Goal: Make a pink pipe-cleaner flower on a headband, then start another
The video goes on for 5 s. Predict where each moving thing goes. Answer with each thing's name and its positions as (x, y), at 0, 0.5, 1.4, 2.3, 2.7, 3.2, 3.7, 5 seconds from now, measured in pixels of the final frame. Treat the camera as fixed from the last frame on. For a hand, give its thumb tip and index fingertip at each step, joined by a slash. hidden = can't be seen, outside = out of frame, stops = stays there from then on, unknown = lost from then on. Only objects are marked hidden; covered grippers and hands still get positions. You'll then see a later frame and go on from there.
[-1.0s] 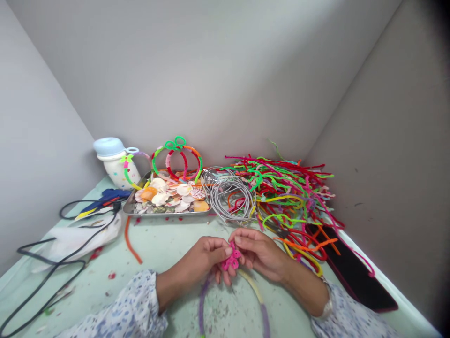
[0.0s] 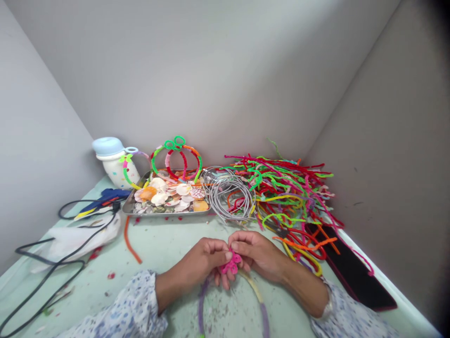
pink pipe-cleaner flower: (231, 265) (228, 249) (234, 252) (233, 252) (231, 256) stops
left hand: (237, 253)/(240, 268) (229, 237)/(234, 253) (236, 245)/(234, 255) (237, 252)/(234, 254) (234, 255)/(230, 258) (233, 256)/(230, 259) (232, 260)/(237, 264) (229, 259)/(227, 260)
right hand: (231, 243)/(229, 250) (233, 240)/(229, 241) (232, 238)/(233, 244) (233, 240)/(232, 244) (232, 245)/(233, 251) (231, 246)/(232, 251) (233, 252)/(226, 248) (231, 250)/(231, 254)

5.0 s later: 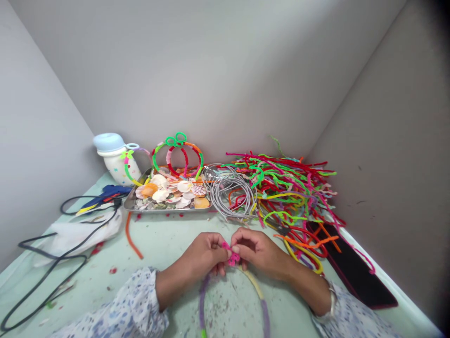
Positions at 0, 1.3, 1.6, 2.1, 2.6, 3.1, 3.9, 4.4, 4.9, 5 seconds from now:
pink pipe-cleaner flower: (232, 254) (232, 260) (233, 251) (233, 251) (229, 239) (230, 245) (230, 243) (228, 237) (228, 240) (228, 241)
left hand: (230, 255)/(228, 256) (230, 262)/(231, 266) (233, 253)/(231, 256) (236, 250)/(232, 255) (225, 226)/(228, 242) (231, 236)/(230, 245) (232, 235)/(231, 242) (236, 241)/(231, 240) (234, 245)/(229, 243) (235, 246)/(229, 244)
right hand: (233, 247)/(232, 251) (235, 252)/(234, 260) (235, 236)/(238, 248) (235, 240)/(235, 248) (235, 232)/(234, 241) (233, 239)/(234, 248) (232, 238)/(233, 247) (234, 234)/(236, 246) (232, 237)/(235, 247) (232, 238)/(235, 249)

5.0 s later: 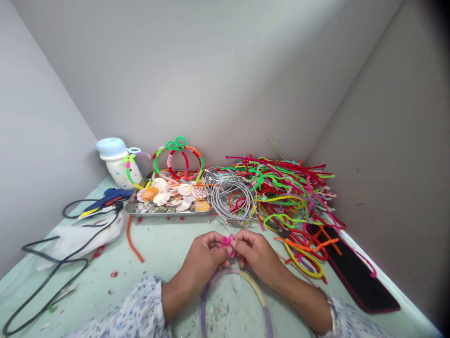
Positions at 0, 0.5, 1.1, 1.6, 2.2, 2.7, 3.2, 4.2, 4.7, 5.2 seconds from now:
left hand: (235, 249)/(229, 247) (235, 244)/(232, 243) (236, 249)/(230, 243) (236, 244)/(231, 239) (234, 244)/(233, 239) (233, 246)/(234, 243) (233, 240)/(232, 245) (228, 239)/(226, 251) (233, 242)/(231, 240) (231, 247)/(230, 248)
right hand: (232, 241)/(235, 252) (233, 237)/(234, 249) (232, 241)/(234, 251) (234, 238)/(234, 247) (235, 241)/(234, 248) (235, 238)/(233, 236) (236, 239)/(234, 240) (232, 242)/(232, 247) (234, 238)/(232, 239) (233, 240)/(233, 246)

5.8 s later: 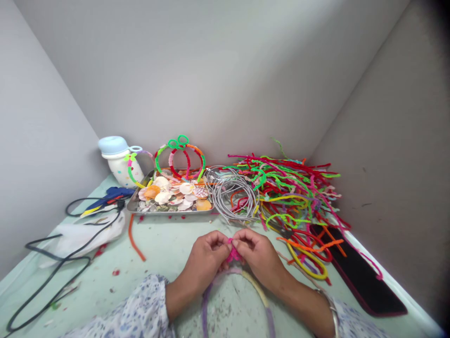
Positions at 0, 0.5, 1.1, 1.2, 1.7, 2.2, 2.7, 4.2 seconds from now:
pink pipe-cleaner flower: (233, 252) (237, 258) (237, 257) (237, 257) (237, 257) (237, 261) (237, 263) (235, 249)
left hand: (231, 246)/(229, 249) (236, 251)/(235, 254) (239, 249)/(238, 255) (237, 249)/(237, 255) (238, 251)/(234, 260) (237, 254)/(234, 263) (237, 254)/(233, 263) (237, 244)/(235, 250)
right hand: (234, 242)/(234, 247) (235, 241)/(233, 247) (235, 239)/(237, 248) (235, 238)/(238, 248) (236, 238)/(228, 242) (235, 242)/(229, 249) (235, 243)/(230, 251) (264, 221)/(260, 221)

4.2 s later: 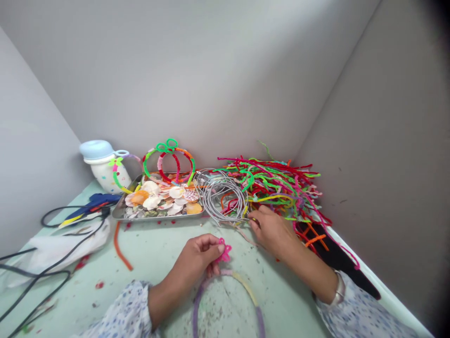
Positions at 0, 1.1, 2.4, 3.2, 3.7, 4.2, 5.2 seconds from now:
pink pipe-cleaner flower: (224, 251) (224, 252) (225, 253) (218, 245) (215, 242) stops
left hand: (226, 246)/(224, 252) (226, 245)/(225, 251) (227, 247)/(226, 252) (218, 238)/(221, 240) (218, 236)/(219, 238) stops
right hand: (253, 221)/(250, 222) (241, 223)/(241, 227) (237, 220)/(236, 220) (227, 238)/(222, 242) (225, 240)/(218, 239) (225, 243)/(213, 236) (227, 239)/(223, 230)

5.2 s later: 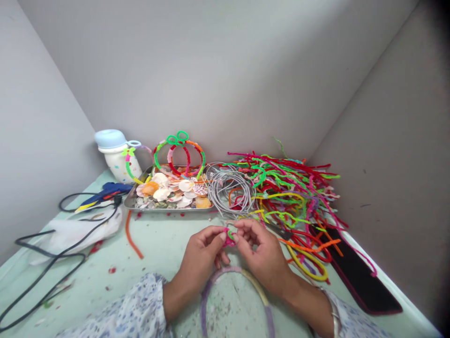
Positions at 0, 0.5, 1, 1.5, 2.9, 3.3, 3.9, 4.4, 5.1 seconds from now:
pink pipe-cleaner flower: (229, 238) (228, 237) (232, 245) (232, 239) (235, 248) stops
short green pipe-cleaner piece: (231, 233) (231, 234) (248, 213) (242, 229) (231, 237) (234, 241) (230, 234) (231, 234) (223, 227)
yellow-handled scissors: (304, 255) (304, 255) (304, 255) (304, 255) (304, 255) (305, 254) (305, 253) (283, 218) (255, 236)
left hand: (230, 233)/(231, 232) (231, 235)/(232, 235) (233, 236)/(231, 239) (230, 235)/(232, 225) (227, 231)/(223, 235) (233, 236)/(228, 237) (231, 233)/(228, 230) (231, 234)/(227, 234) (222, 227)/(221, 230)
right hand: (238, 236)/(235, 227) (235, 239)/(231, 232) (253, 209)/(254, 208) (247, 222)/(241, 222) (239, 237)/(244, 235) (252, 236)/(245, 234) (299, 235)/(290, 234) (289, 204)/(283, 195) (252, 240)/(236, 220)

